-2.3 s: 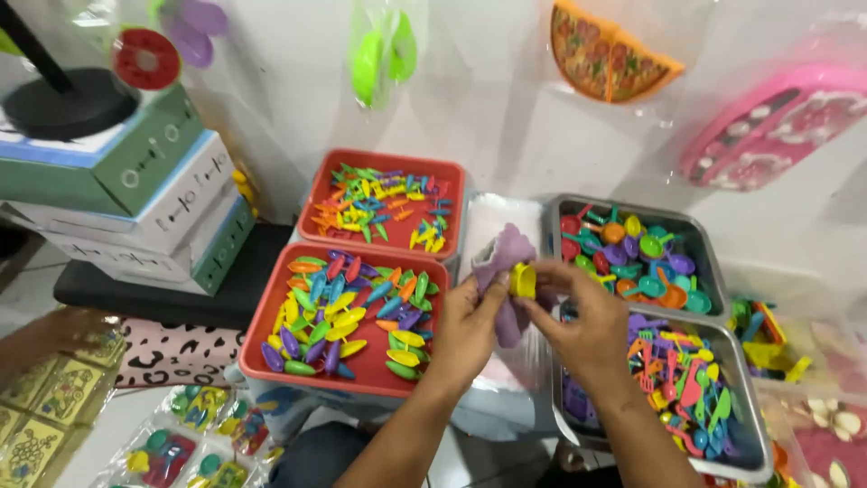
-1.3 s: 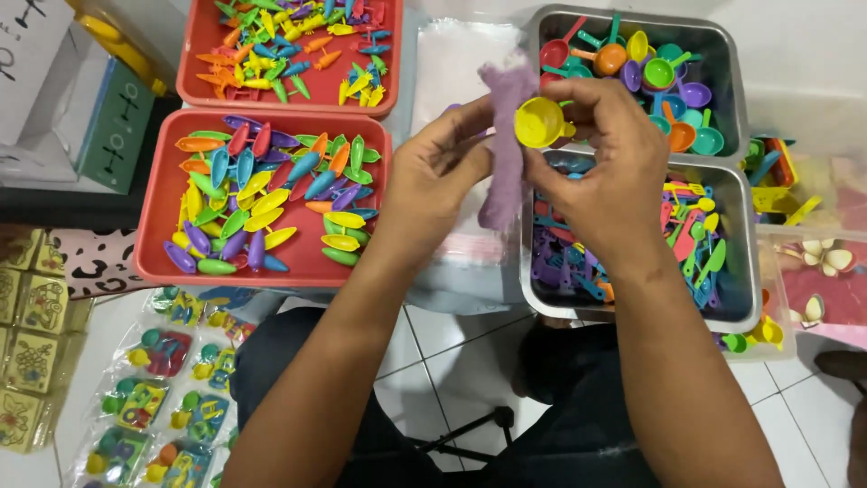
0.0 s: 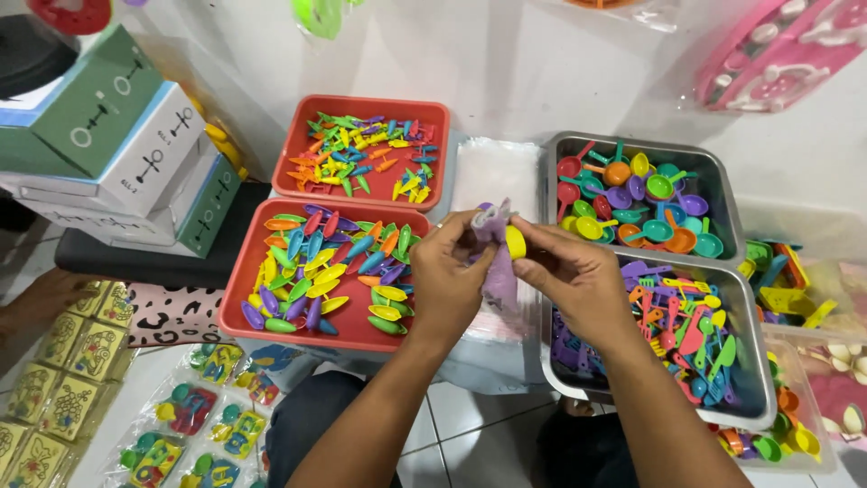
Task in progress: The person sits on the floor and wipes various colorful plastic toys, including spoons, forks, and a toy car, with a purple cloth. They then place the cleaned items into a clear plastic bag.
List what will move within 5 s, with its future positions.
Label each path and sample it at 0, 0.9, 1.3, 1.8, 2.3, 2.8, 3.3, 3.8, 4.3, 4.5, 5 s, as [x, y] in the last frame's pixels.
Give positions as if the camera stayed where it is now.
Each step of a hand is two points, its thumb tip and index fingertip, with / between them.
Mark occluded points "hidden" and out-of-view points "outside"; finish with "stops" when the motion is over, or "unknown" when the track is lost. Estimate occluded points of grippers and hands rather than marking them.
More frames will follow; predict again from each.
purple cloth: [497, 258] [511, 287] [502, 280] [514, 280] [501, 267] [515, 279] [519, 280] [503, 264] [499, 252] [513, 271] [503, 269]
yellow toy pot: [515, 243] [533, 245] [529, 255] [537, 249] [521, 239] [526, 241] [533, 241] [525, 245] [534, 247] [538, 239] [520, 243]
left hand: [498, 246]/[496, 221] [510, 249]/[523, 238] [506, 252]/[525, 238] [509, 257]/[521, 224] [501, 247]/[494, 198] [513, 251]/[513, 234] [520, 244]/[502, 223] [496, 233]/[504, 243] [494, 238]/[503, 220] [522, 257]/[517, 230] [506, 244]/[507, 231]
right hand: [515, 266]/[517, 227] [541, 254]/[526, 243] [534, 255]/[531, 239] [553, 235]/[534, 236] [527, 248]/[524, 233] [532, 242]/[520, 245] [538, 255]/[529, 226] [512, 264]/[528, 219] [540, 248]/[539, 222] [545, 241]/[546, 231] [522, 257]/[525, 236]

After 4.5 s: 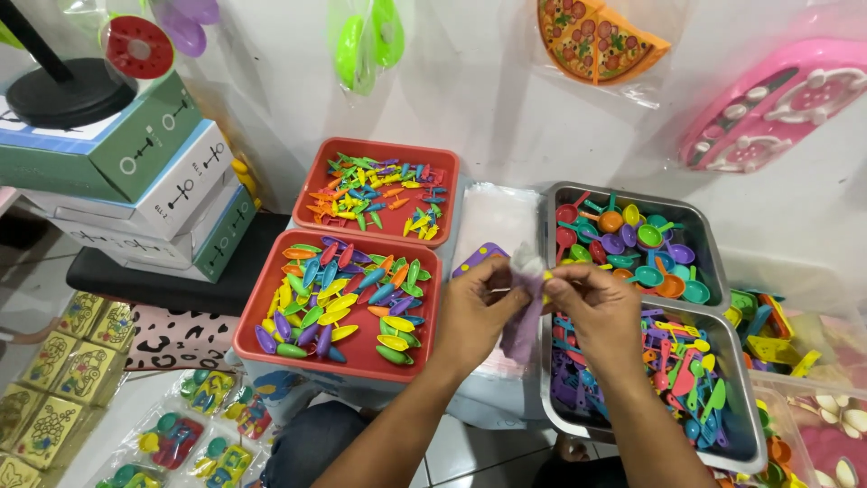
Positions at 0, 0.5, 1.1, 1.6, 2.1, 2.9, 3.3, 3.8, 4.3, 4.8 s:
purple cloth: [524, 305] [517, 302] [530, 288] [545, 305] [531, 305] [516, 302] [494, 284] [426, 251] [439, 249] [465, 257]
yellow toy pot: [547, 278] [531, 280] [546, 302] [570, 318] [548, 308] [538, 282] [556, 268] [520, 231] [504, 235] [504, 235]
left hand: [533, 293]/[529, 268] [520, 279]/[522, 268] [521, 280]/[529, 259] [536, 303]/[550, 283] [525, 294]/[540, 279] [508, 276]/[524, 263] [471, 258]/[492, 266] [406, 229]/[419, 226] [410, 222]/[424, 220] [454, 234]/[454, 239]
right hand: [553, 280]/[554, 271] [533, 293]/[536, 274] [556, 286]/[545, 273] [568, 278]/[560, 286] [545, 284]/[548, 269] [548, 276]/[544, 260] [569, 268]/[561, 251] [528, 229]/[528, 226] [569, 236]/[563, 214] [717, 284]/[704, 266]

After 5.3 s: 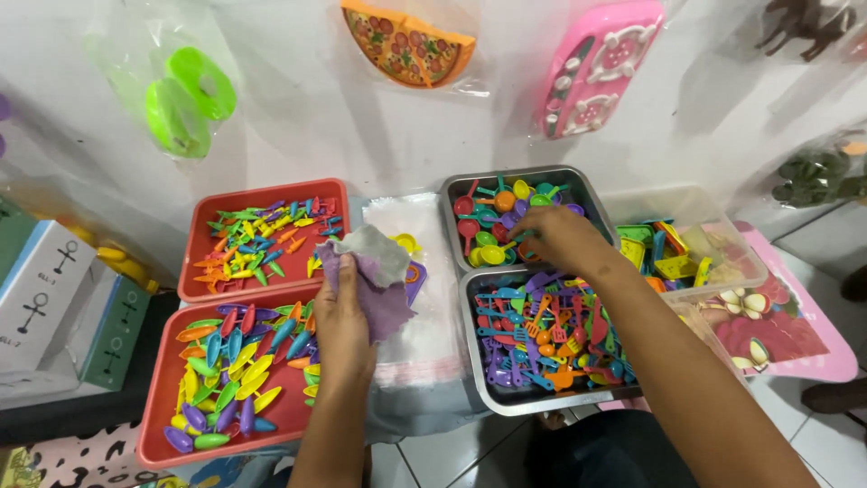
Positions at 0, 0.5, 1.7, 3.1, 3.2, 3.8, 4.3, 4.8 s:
purple cloth: [371, 279] [384, 283] [413, 318] [397, 293] [388, 290] [424, 301] [439, 321] [295, 273]
teal toy frying pan: hidden hidden [414, 286] [408, 302] [384, 287] hidden hidden [432, 267]
left hand: [345, 260]/[361, 258] [410, 276]/[392, 302] [390, 279]/[404, 303] [389, 295]/[387, 293] [383, 289]/[392, 274] [427, 300]/[419, 309] [437, 320]/[422, 340] [227, 273]/[291, 250]
right hand: [531, 241]/[513, 241] [493, 215]/[487, 208] [447, 288]/[451, 271] [430, 310]/[423, 297] [414, 325]/[398, 302] [444, 291]/[439, 267] [465, 269]/[452, 261] [446, 257]/[441, 246]

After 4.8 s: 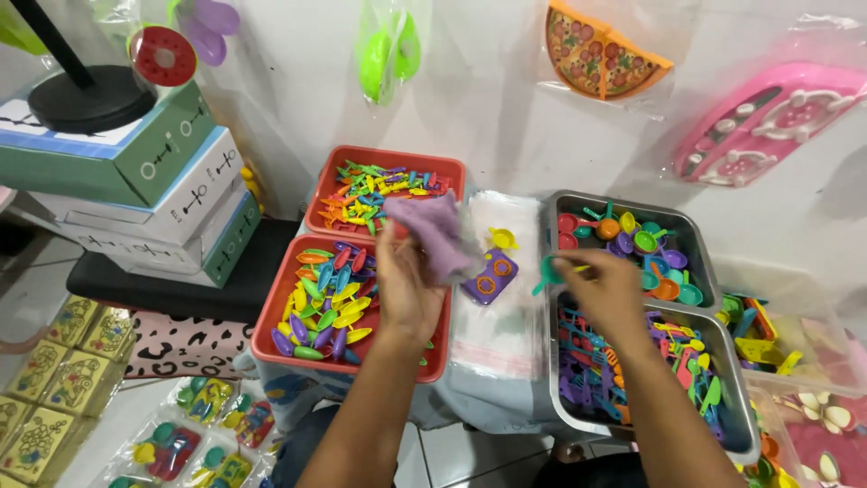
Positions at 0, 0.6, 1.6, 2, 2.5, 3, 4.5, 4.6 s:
purple cloth: [436, 236] [438, 245] [469, 246] [516, 280] [552, 310] [560, 322] [536, 308] [536, 308]
teal toy frying pan: [550, 272] [489, 253] stops
blue toy utensil set: hidden hidden [615, 321] [555, 277] [568, 302] [593, 320] [551, 276] [550, 277]
left hand: [383, 217]/[436, 215] [422, 224]/[442, 224] [470, 239]/[475, 251] [536, 280]/[522, 302] [534, 296]/[556, 303] [552, 312]/[546, 331] [533, 292]/[533, 288] [533, 290]/[533, 287]
right hand: [556, 268]/[555, 256] [574, 272]/[570, 259] [620, 324]/[626, 314] [570, 267]/[578, 254] [571, 293]/[574, 282] [569, 304]/[574, 285] [557, 303]/[555, 291] [559, 302]/[556, 291]

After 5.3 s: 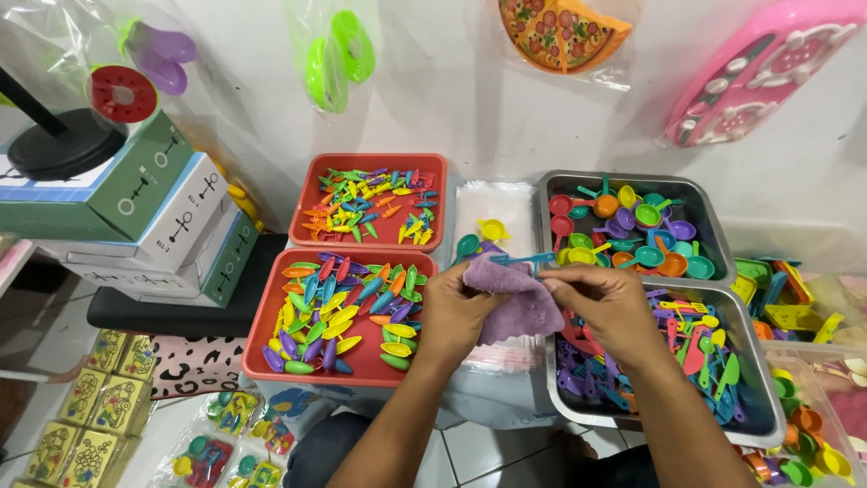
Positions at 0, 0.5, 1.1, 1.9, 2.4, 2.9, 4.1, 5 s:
purple cloth: [515, 298] [508, 284] [519, 282] [531, 315] [529, 311] [517, 297] [523, 326] [514, 319]
blue toy utensil set: [528, 264] [562, 246] [559, 234] [575, 322] [574, 301] [570, 285] [556, 288] [542, 284]
left hand: [515, 289]/[507, 276] [506, 273]/[507, 278] [514, 279]/[512, 275] [530, 313]/[530, 305] [535, 301]/[530, 307] [507, 279]/[516, 291] [531, 298]/[540, 293] [523, 297]/[523, 286]
right hand: [550, 287]/[542, 277] [593, 255]/[589, 247] [563, 270]/[571, 258] [554, 287]/[559, 256] [580, 267]/[578, 257] [582, 270]/[579, 265] [552, 277]/[553, 276] [552, 288]/[551, 277]

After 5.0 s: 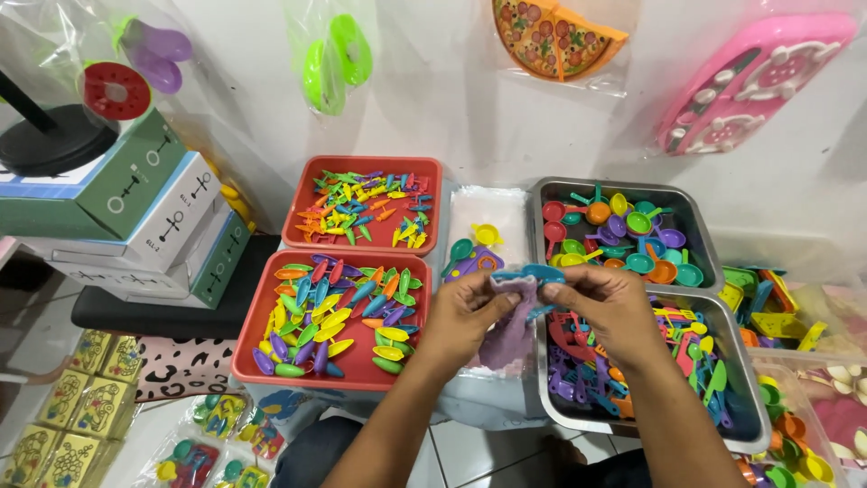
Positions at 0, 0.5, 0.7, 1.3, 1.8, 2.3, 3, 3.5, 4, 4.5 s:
purple cloth: [509, 323] [512, 325] [515, 328] [510, 331] [433, 282] [503, 294] [528, 308] [609, 240] [610, 244] [598, 246]
blue toy utensil set: [538, 287] [535, 286] [537, 285] [552, 303] [513, 311] hidden hidden [481, 283] stops
left hand: [519, 301]/[519, 289] [518, 304]/[514, 301] [524, 302]/[527, 291] [522, 301]/[519, 307] [429, 258]/[417, 245] [500, 289]/[496, 295] [515, 285]/[489, 294] [359, 226]/[356, 215] [341, 199]/[344, 191] [348, 184]/[352, 163]
right hand: [548, 292]/[547, 281] [538, 291]/[533, 286] [547, 286]/[542, 281] [549, 287]/[547, 283] [515, 294]/[509, 280] [531, 286]/[535, 277] [538, 303]/[527, 276] [624, 244]/[624, 227] [629, 248]/[628, 228] [615, 253]/[613, 234]

